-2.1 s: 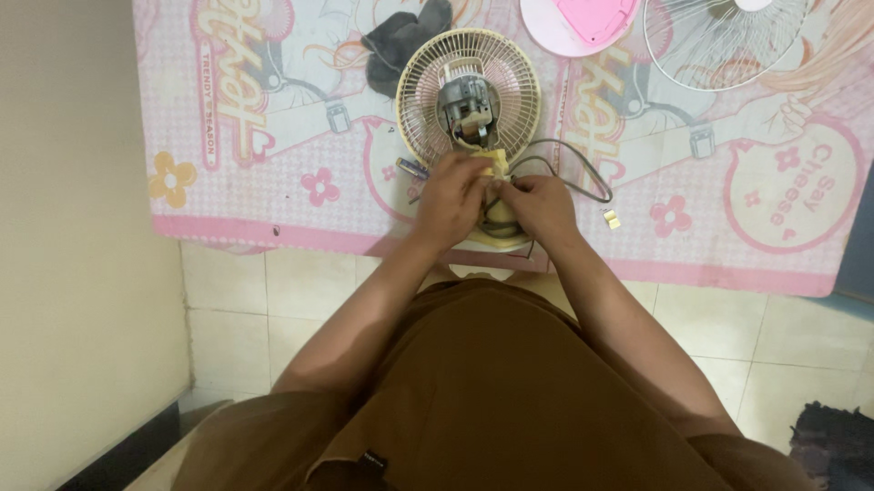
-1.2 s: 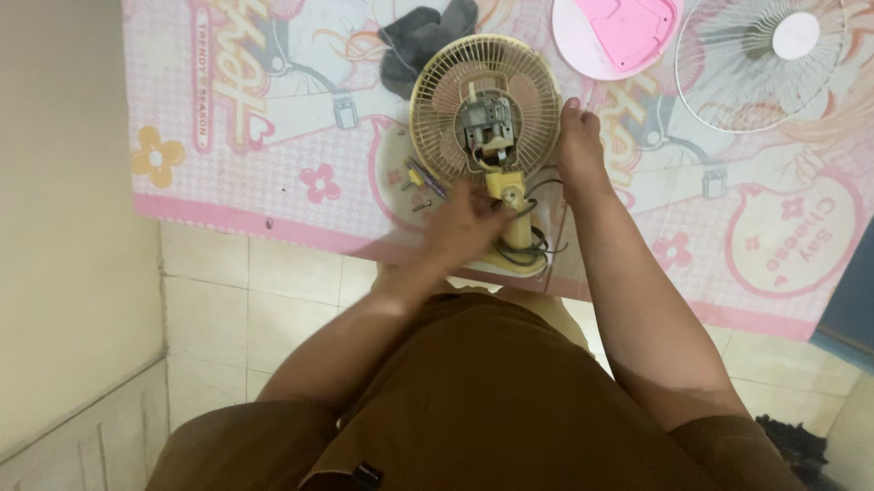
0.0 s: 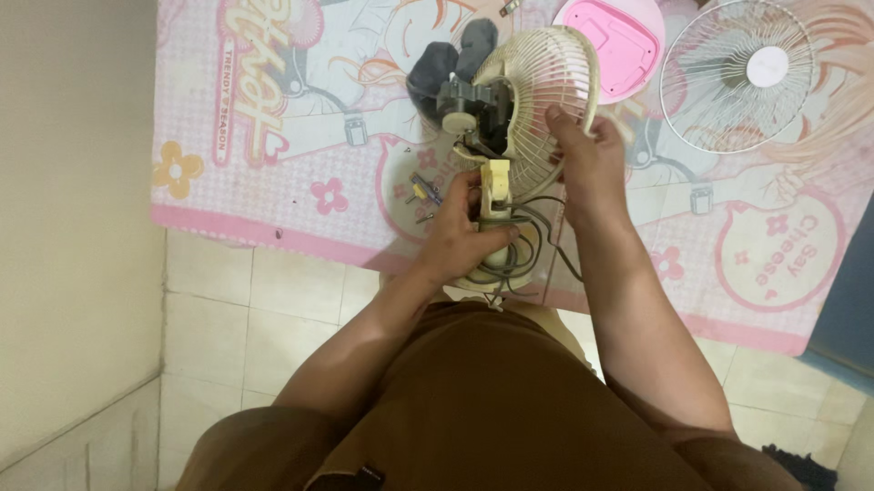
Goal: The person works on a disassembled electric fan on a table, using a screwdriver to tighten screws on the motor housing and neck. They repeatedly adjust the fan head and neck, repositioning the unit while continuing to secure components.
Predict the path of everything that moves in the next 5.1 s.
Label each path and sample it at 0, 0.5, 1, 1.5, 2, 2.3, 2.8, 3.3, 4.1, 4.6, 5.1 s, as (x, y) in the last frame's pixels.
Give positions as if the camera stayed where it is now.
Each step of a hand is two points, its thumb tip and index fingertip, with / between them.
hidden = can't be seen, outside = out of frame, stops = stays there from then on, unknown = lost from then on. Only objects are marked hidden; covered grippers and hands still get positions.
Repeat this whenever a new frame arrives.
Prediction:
cream electric desk fan with cord: (505, 147) (510, 166) (526, 165) (567, 142) (585, 175) (571, 204) (592, 156) (606, 146) (628, 142) (639, 156) (650, 171)
left hand: (512, 233)/(492, 179) (517, 242)/(496, 193) (512, 243)/(498, 201) (505, 225)/(506, 182) (524, 265)/(534, 184) (528, 304)/(527, 208) (536, 232)/(537, 156) (546, 219)/(545, 130) (532, 226)/(549, 145) (538, 246)/(559, 133) (540, 264)/(563, 150)
right hand: (555, 112)/(568, 121) (562, 125)/(585, 128) (608, 116)/(594, 130) (685, 149)/(651, 179) (728, 135)/(686, 152) (679, 156)/(645, 182) (738, 104)/(687, 115) (744, 95)/(736, 85) (804, 104)/(812, 66) (824, 125)/(821, 95) (850, 155)/(865, 137)

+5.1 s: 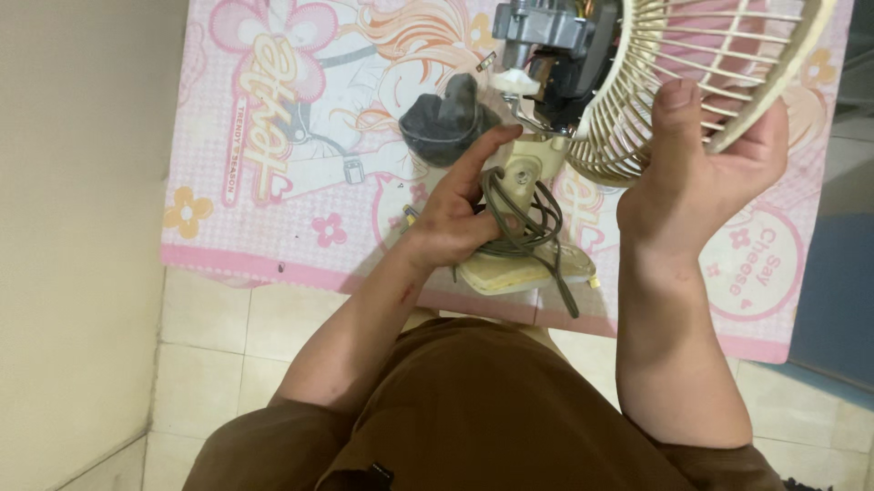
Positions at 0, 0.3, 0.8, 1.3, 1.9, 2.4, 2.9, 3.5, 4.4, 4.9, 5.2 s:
cream electric desk fan with cord: (574, 120) (577, 120) (561, 112) (588, 114) (593, 117) (586, 126) (567, 128) (578, 129) (586, 130) (573, 136) (577, 133)
blue screwdriver with yellow cap: (411, 214) (411, 214) (411, 214) (411, 214) (411, 214) (411, 214) (411, 214) (419, 219) (428, 224) (522, 187) (532, 204)
left hand: (508, 223)/(516, 129) (513, 225)/(522, 130) (516, 213)/(516, 126) (516, 206)/(522, 143) (533, 223)/(530, 121) (529, 217)/(532, 128) (531, 212)/(527, 145) (514, 235)/(497, 130) (423, 210)/(419, 191) (512, 193)/(521, 157) (526, 214)/(533, 191)
right hand: (677, 66)/(690, 63) (672, 104)/(651, 122) (627, 116)/(618, 109) (657, 117)/(655, 108) (663, 126)/(653, 122) (655, 154)/(648, 147) (622, 152)/(620, 134) (623, 136)/(624, 132) (636, 135)/(634, 148) (610, 137)/(616, 150) (612, 136)/(615, 157)

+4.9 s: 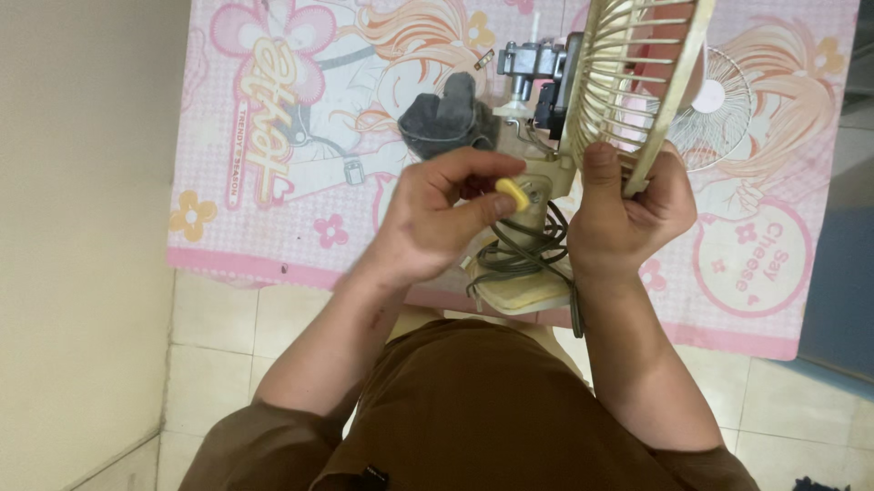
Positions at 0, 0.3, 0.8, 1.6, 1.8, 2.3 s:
cream electric desk fan with cord: (565, 140) (570, 138) (558, 140) (557, 144) (551, 155) (537, 155)
blue screwdriver with yellow cap: (515, 192) (527, 210) (520, 211) (531, 217) (538, 208) (531, 199)
left hand: (505, 199)/(513, 162) (519, 219)/(526, 196) (523, 218)/(521, 201) (510, 230)/(544, 206) (513, 230)/(541, 201) (512, 223)/(529, 207)
right hand: (602, 141)/(609, 154) (604, 141)/(608, 161) (581, 160)/(588, 175) (597, 145)/(603, 167) (585, 140)/(592, 163) (568, 138)/(571, 157)

